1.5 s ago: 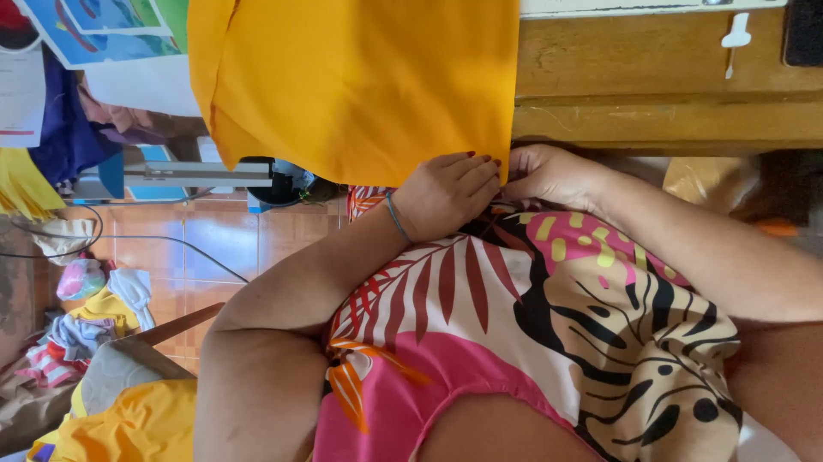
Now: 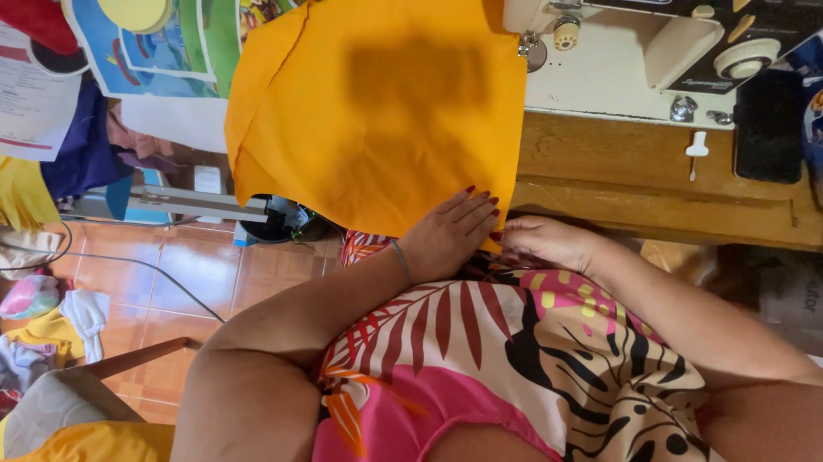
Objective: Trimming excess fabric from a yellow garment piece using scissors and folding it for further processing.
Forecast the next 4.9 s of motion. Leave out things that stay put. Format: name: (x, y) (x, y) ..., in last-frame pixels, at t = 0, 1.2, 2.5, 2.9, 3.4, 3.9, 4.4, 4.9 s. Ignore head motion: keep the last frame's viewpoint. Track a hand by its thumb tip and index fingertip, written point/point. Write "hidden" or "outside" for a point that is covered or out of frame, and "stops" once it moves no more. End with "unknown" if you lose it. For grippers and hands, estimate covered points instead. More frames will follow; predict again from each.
yellow fabric garment piece: (379, 115) (378, 105) (385, 94) (386, 91) (387, 87) (389, 81) (389, 77) (386, 74)
left hand: (489, 234)/(501, 214) (481, 216)/(494, 199) (474, 199)/(493, 175) (476, 190)/(494, 166) (480, 183)/(500, 158) (485, 171)/(503, 148) (483, 160)/(505, 135) (484, 147)/(505, 121)
right hand: (500, 239)/(502, 245) (490, 235)/(486, 233) (493, 211)/(489, 205) (496, 199)/(491, 194) (504, 187)/(498, 182) (509, 174)/(506, 168) (510, 160)/(507, 154) (512, 145)/(509, 144)

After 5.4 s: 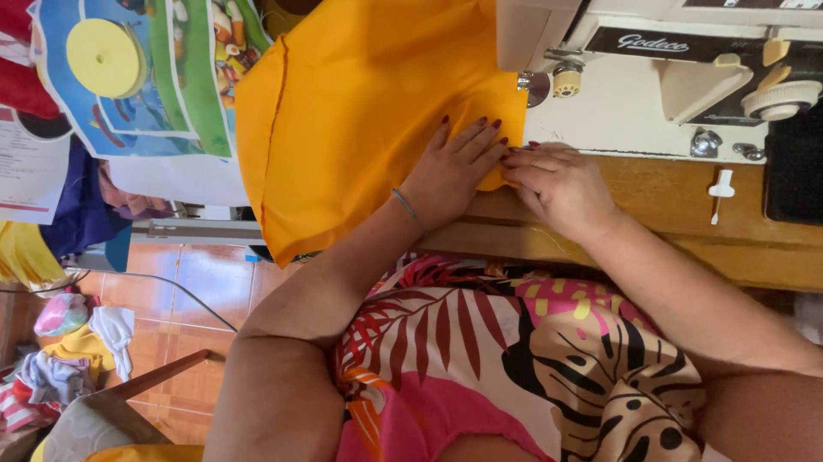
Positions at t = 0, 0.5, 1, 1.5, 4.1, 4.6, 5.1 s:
yellow fabric garment piece: (366, 113) (362, 107) (358, 102) (360, 96) (356, 80) (362, 71) (361, 67)
left hand: (477, 178)/(506, 143) (477, 158)/(507, 128) (481, 136)/(510, 111) (485, 120)/(512, 104) (497, 78)/(518, 80) (502, 81)/(516, 78) (497, 79)/(520, 67)
right hand: (510, 175)/(508, 176) (513, 160)/(510, 158) (517, 146)/(514, 144) (520, 145)/(510, 132) unknown

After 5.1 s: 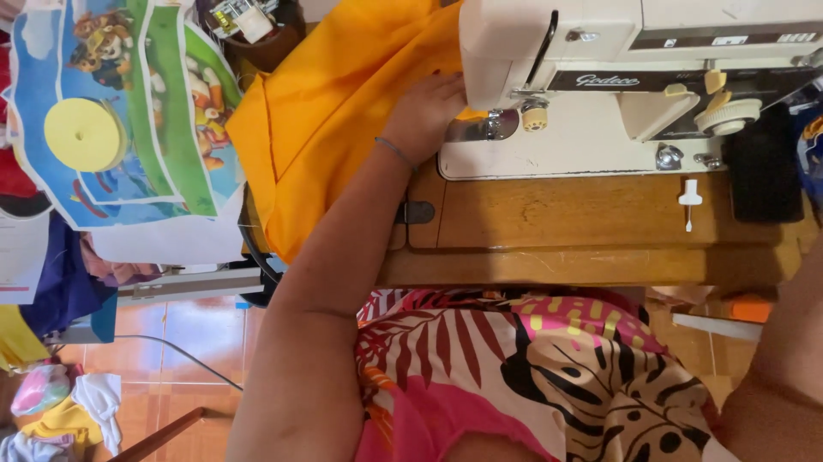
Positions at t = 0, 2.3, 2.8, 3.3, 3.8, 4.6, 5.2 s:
yellow fabric garment piece: (334, 109) (331, 103) (331, 98) (335, 97) (331, 165) (324, 184) (325, 179)
gold-handled scissors: hidden (705, 291) (487, 197) (492, 200) (521, 225) (503, 224) (504, 224)
left hand: (463, 108)/(483, 95) (421, 135)/(419, 145) (411, 133)/(411, 124) (393, 154)/(395, 151) (183, 182)/(201, 185) (450, 216)/(415, 201) (416, 189)/(403, 205)

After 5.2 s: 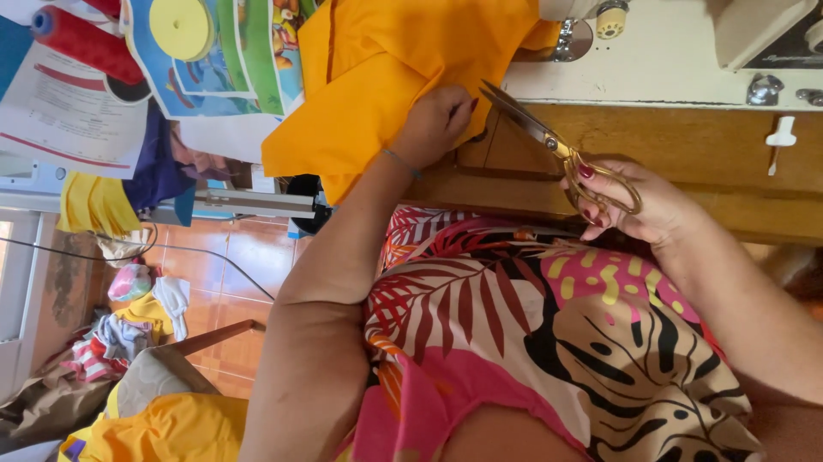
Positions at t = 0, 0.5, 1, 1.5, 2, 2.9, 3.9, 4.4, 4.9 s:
gold-handled scissors: (557, 146) (558, 145) (563, 153) (561, 173) (536, 159) (519, 160) (555, 168) (665, 200) (749, 224)
left hand: (472, 102)/(457, 119) (484, 115)/(479, 123) (464, 105)/(455, 129) (464, 112)/(447, 134) (465, 113)/(454, 139) (466, 113)/(461, 137) (439, 104)/(439, 130) (305, 261)/(299, 244) (369, 243)/(373, 244)
right hand: (580, 173)/(564, 185) (581, 175)/(564, 186) (594, 191)/(567, 197) (600, 199)/(565, 219) (566, 178)/(537, 206) (538, 173)/(542, 204) (584, 201)/(556, 220) unknown

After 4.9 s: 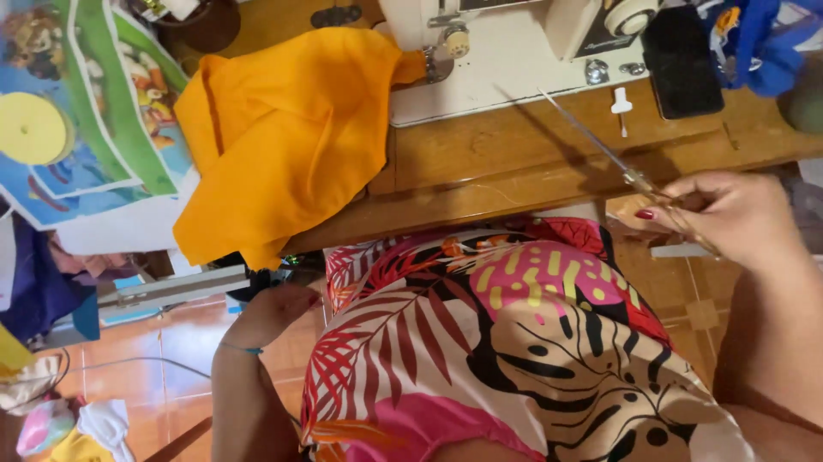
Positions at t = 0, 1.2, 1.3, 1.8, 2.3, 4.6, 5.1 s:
yellow fabric garment piece: (289, 135) (271, 116) (286, 141) (315, 148) (317, 152) (513, 145) (497, 142)
gold-handled scissors: (637, 182) (534, 87) stops
left hand: (311, 295)/(317, 295) (339, 145)/(331, 154) (369, 165)/(371, 160) (395, 176)/(394, 171) (400, 186)/(396, 171) (338, 244)/(332, 229) (204, 241)/(208, 237)
right hand: (662, 216)/(665, 198) (490, 141)/(479, 128) (436, 165)/(420, 138) (416, 172)/(414, 153) (413, 174)/(412, 166) unknown

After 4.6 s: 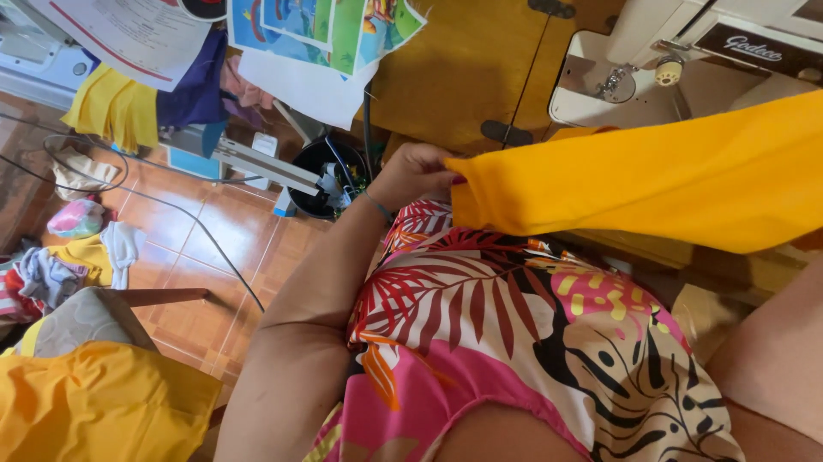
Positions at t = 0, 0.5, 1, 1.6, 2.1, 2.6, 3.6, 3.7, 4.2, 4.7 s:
yellow fabric garment piece: (656, 177) (653, 166) (558, 184) (553, 214) (558, 176) (573, 31) (489, 181) (499, 175) (496, 168) (501, 172)
left hand: (464, 178)/(467, 164) (386, 109)/(389, 108) (285, 68)/(297, 69) (554, 119)/(555, 111) (544, 153)/(568, 114) outside (370, 100)/(369, 91) (375, 98)/(372, 70) (561, 221)/(583, 174) (571, 238)/(598, 197)

